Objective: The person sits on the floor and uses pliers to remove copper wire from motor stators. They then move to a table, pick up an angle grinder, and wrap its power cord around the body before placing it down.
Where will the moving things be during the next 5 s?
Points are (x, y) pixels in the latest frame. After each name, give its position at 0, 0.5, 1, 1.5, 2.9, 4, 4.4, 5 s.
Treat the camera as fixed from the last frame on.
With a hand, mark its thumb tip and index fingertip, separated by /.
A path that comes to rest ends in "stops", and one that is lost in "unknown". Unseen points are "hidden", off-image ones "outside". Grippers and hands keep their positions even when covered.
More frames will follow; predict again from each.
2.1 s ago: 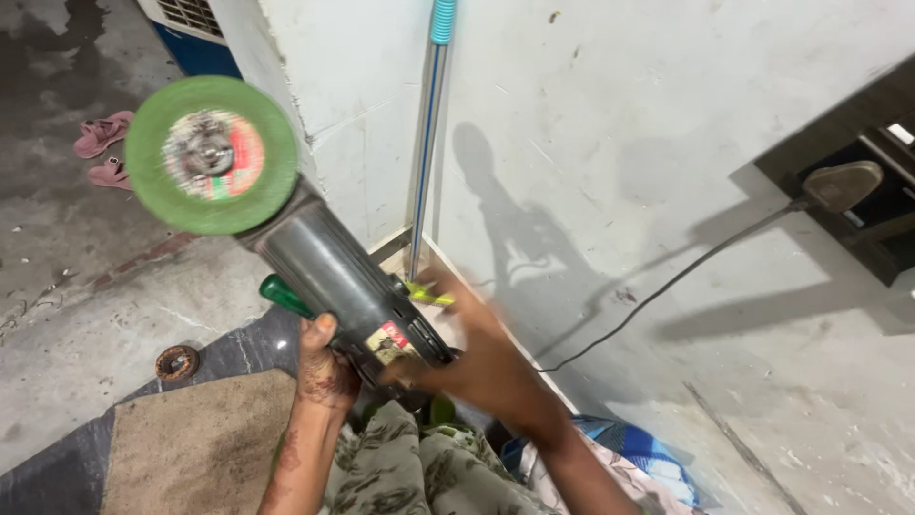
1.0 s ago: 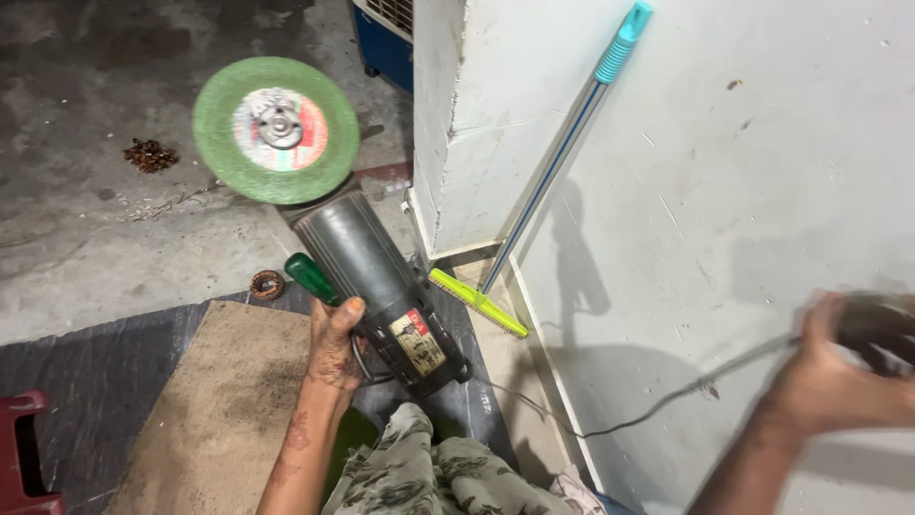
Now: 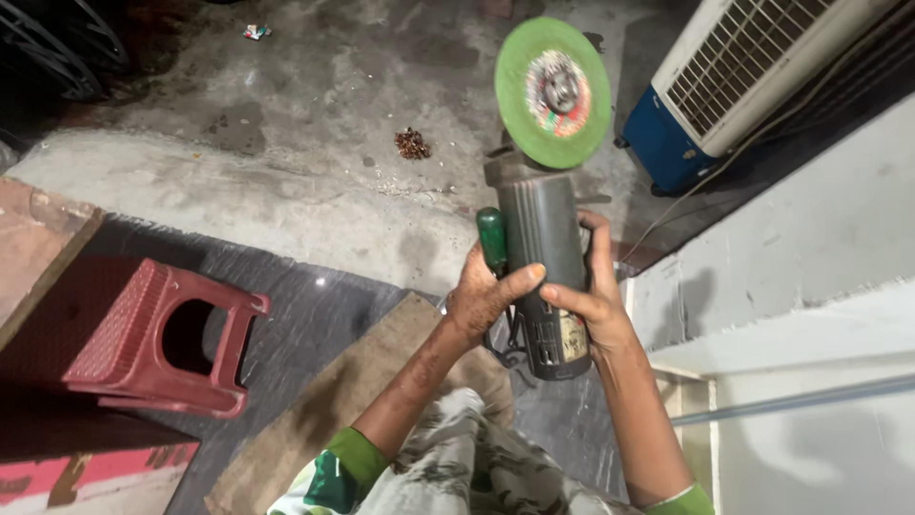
angle grinder with green disc: (540, 222) (402, 59) outside outside outside outside outside outside
grey power cord with plug: (515, 343) (341, 118) (196, 0) hidden hidden hidden outside outside
green-handled screwdriver: (495, 250) (386, 113) (226, 23) outside outside outside outside outside
left hand: (535, 271)/(534, 234) (388, 83)/(396, 66) outside outside outside outside outside outside
right hand: (544, 291)/(575, 213) (400, 102)/(432, 49) outside outside outside outside outside outside

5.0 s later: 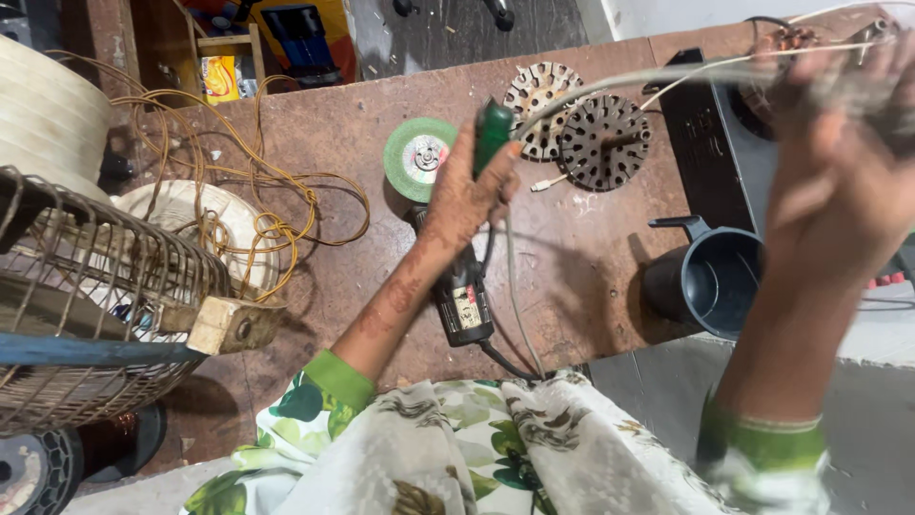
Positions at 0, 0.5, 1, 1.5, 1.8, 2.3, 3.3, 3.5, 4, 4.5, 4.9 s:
angle grinder with green disc: (450, 257) (450, 257) (450, 257) (450, 257) (450, 257) (450, 257) (450, 257) (450, 257) (471, 193) (482, 184) (498, 175)
grey power cord with plug: (572, 97) (569, 265) (632, 253) (519, 204) (576, 238) (678, 246) (661, 226) (559, 309) (572, 268) (572, 268) (628, 262)
green-handled screwdriver: (492, 150) (583, 193) (515, 248) (466, 119) (488, 150) (423, 212) (372, 307) (376, 293) stops
metal pliers: (489, 236) (591, 156) (533, 187) (487, 212) hidden hidden (358, 282) stops
dark grey plastic mug: (708, 283) (708, 283) (708, 283) (708, 283) (708, 283) (708, 283) (708, 283) (708, 283) (771, 321) (896, 253) (905, 208)
left hand: (521, 152)/(503, 114) (600, 201)/(579, 136) (541, 265)/(533, 207) (490, 124)/(485, 108) (485, 5)/(498, 24) (437, 211)/(404, 198) (455, 256)/(435, 247) (475, 235)/(475, 231) (488, 178)/(491, 194) (486, 184)/(472, 198) (475, 206)/(477, 202)
right hand: (785, 127)/(855, 76) (506, 328)/(515, 297) (698, 176)/(673, 173) (790, 29)/(801, 17) (527, 241)/(522, 230) (820, 2)/outside (745, 229)/(725, 228) (535, 313)/(535, 304) (656, 288)/(681, 235) outside outside

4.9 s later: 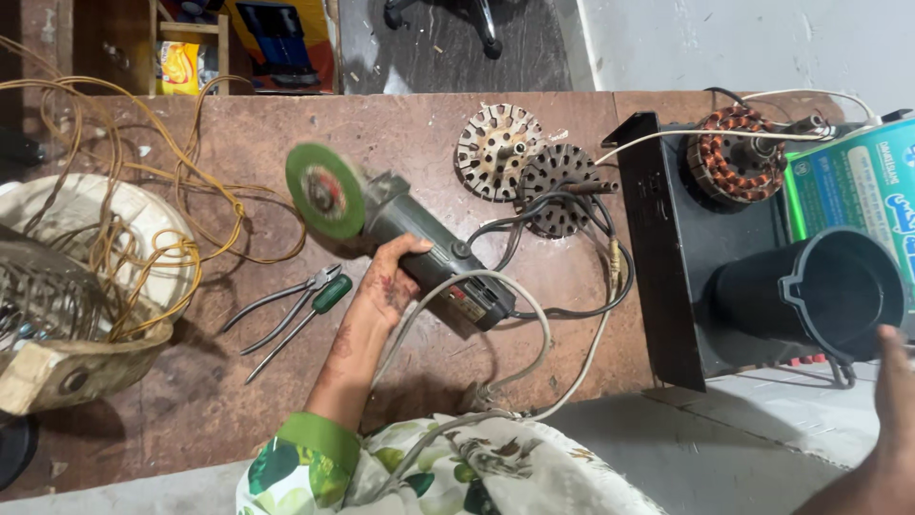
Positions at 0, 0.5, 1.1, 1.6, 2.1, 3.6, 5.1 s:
angle grinder with green disc: (407, 232) (492, 80) outside (503, 125) (395, 161) (336, 186) (301, 143)
grey power cord with plug: (565, 315) (534, 313) (659, 285) (631, 310) (553, 340) (541, 325) (511, 373)
dark metal stator with shaft: (559, 190) (559, 190) (559, 200) (555, 208) (550, 217) stops
cream metal stator with shaft: (500, 150) (500, 150) (500, 150) (495, 191) (495, 145) stops
left hand: (421, 238)/(427, 232) (483, 91)/(489, 53) outside (472, 46)/(476, 35) (462, 150)/(380, 98) (417, 169)/(351, 142) (375, 107)/(292, 108)
right hand: (860, 347)/(870, 337) (492, 348)/(485, 331) (730, 288)/(714, 274) (599, 70)/(587, 80) (488, 317)/(477, 298) (471, 277)/(468, 267) (568, 362)/(485, 380)

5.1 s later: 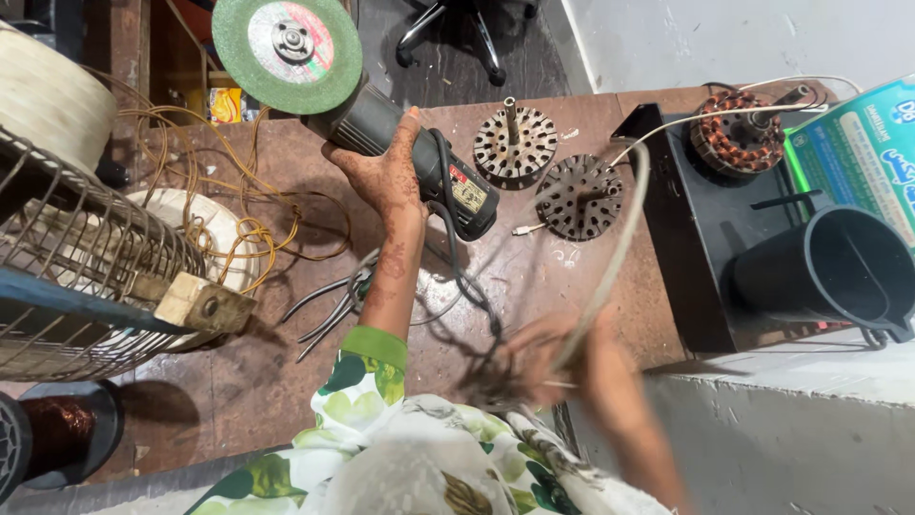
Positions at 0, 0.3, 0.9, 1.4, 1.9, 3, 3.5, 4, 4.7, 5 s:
angle grinder with green disc: (372, 126) (350, 135) (341, 138) (342, 157) (331, 147) (409, 160) (393, 124) (433, 171) (397, 173) (425, 186)
grey power cord with plug: (550, 336) (558, 192) (506, 234) outside (420, 250) (471, 122) (454, 292) (467, 208) (475, 244) (451, 221)
left hand: (412, 114)/(339, 122) (386, 118)/(329, 136) (369, 115)/(326, 136) (377, 142)/(317, 154) (361, 130)/(318, 135) (441, 163)/(399, 144) (438, 124)/(336, 113) (469, 179)/(422, 172) (440, 173)/(340, 170) (446, 194)/(399, 181)
right hand: (603, 315)/(527, 345) (641, 247)/(704, 221) (448, 265)/(439, 249) (560, 48)/(554, 55) (491, 357)/(480, 338) (540, 84)/(533, 92) (446, 323)/(447, 316) (497, 171)/(487, 170) (486, 268)/(486, 258) (460, 177)/(473, 175)

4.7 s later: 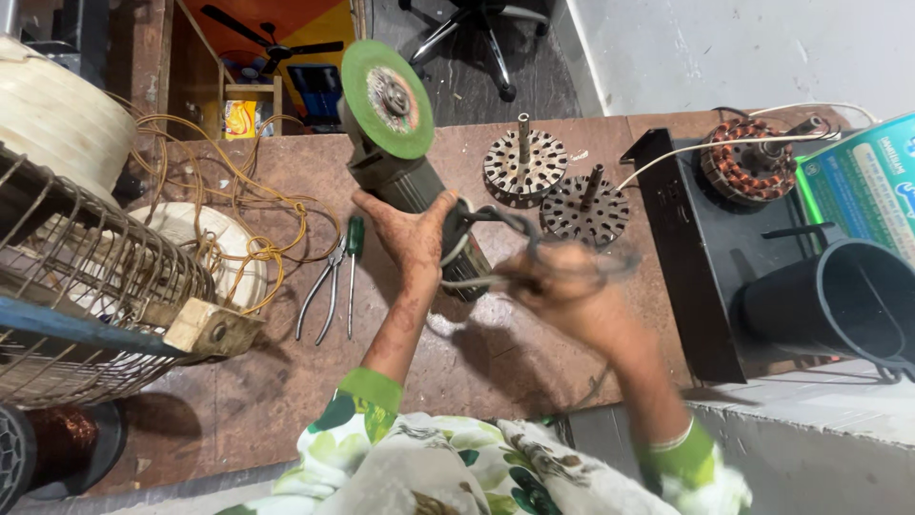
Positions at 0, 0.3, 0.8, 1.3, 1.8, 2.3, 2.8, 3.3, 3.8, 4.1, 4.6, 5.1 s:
angle grinder with green disc: (409, 189) (436, 203) (395, 171) (421, 225) (446, 253) (453, 268) (423, 139) (451, 221) (427, 203) (424, 141) (375, 137) (420, 258)
grey power cord with plug: (486, 265) (461, 238) (413, 182) (453, 248) (460, 275) (450, 269) (474, 200) (479, 257) (466, 228) (453, 145) (443, 191) (449, 276)
left hand: (451, 190)/(352, 185) (457, 212)/(411, 197) (398, 159)/(388, 166) (444, 218)/(376, 224) (455, 247)/(447, 250) (449, 206)/(462, 216) (456, 128)/(385, 130) (455, 195)/(431, 187) (399, 167)/(421, 167) (371, 110)/(403, 100) (414, 137)/(323, 128) (407, 217)/(412, 215)
right hand: (496, 289)/(496, 278) (472, 195)/(484, 193) (433, 332)/(445, 321) (500, 241)/(497, 227) (480, 238)/(470, 241) (475, 231)/(470, 235) (432, 314)/(432, 292) (519, 222)/(526, 211) (491, 231)/(491, 229) (535, 211)/(534, 197) (443, 304)/(441, 281) (474, 223)/(489, 217)

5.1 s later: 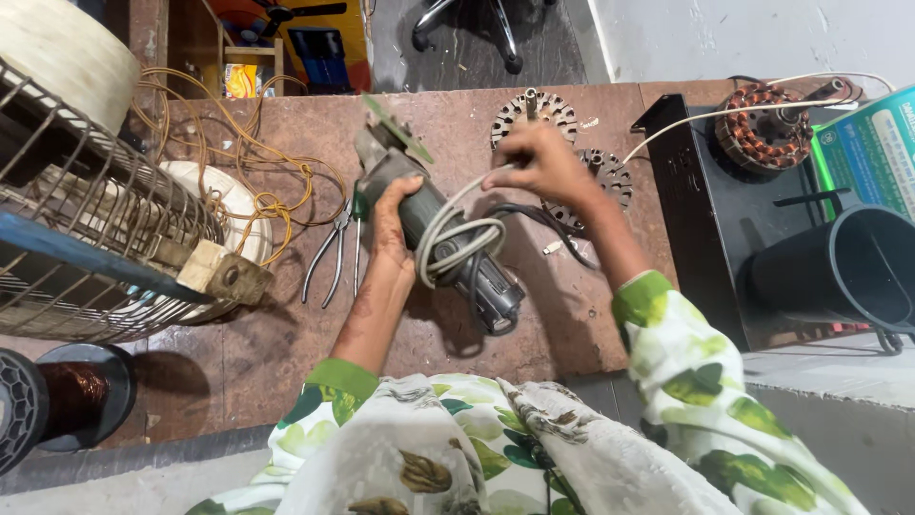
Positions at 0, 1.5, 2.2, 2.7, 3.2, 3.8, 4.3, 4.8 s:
angle grinder with green disc: (429, 222) (449, 254) (386, 173) (359, 147) (327, 138) (276, 154) (244, 154) (227, 150)
grey power cord with plug: (457, 240) (469, 274) (416, 191) (395, 151) (364, 145) (321, 156) (288, 156) (272, 142)
table fan with wire cage: (103, 200) (103, 200) (103, 200) (103, 200) (103, 200) outside outside outside
left hand: (416, 179)/(420, 178) (437, 220)/(443, 239) (406, 258)/(386, 249) (403, 275)/(357, 224) (299, 283)/(172, 311) (112, 246)/outside (67, 220)/outside (49, 158)/outside
right hand: (484, 186)/(499, 181) (482, 315)/(505, 265) (435, 248)/(440, 159) (431, 190)/(401, 109) (401, 179)/(372, 105) (360, 188)/(325, 123) (330, 186)/(282, 122) (321, 168)/(254, 102)

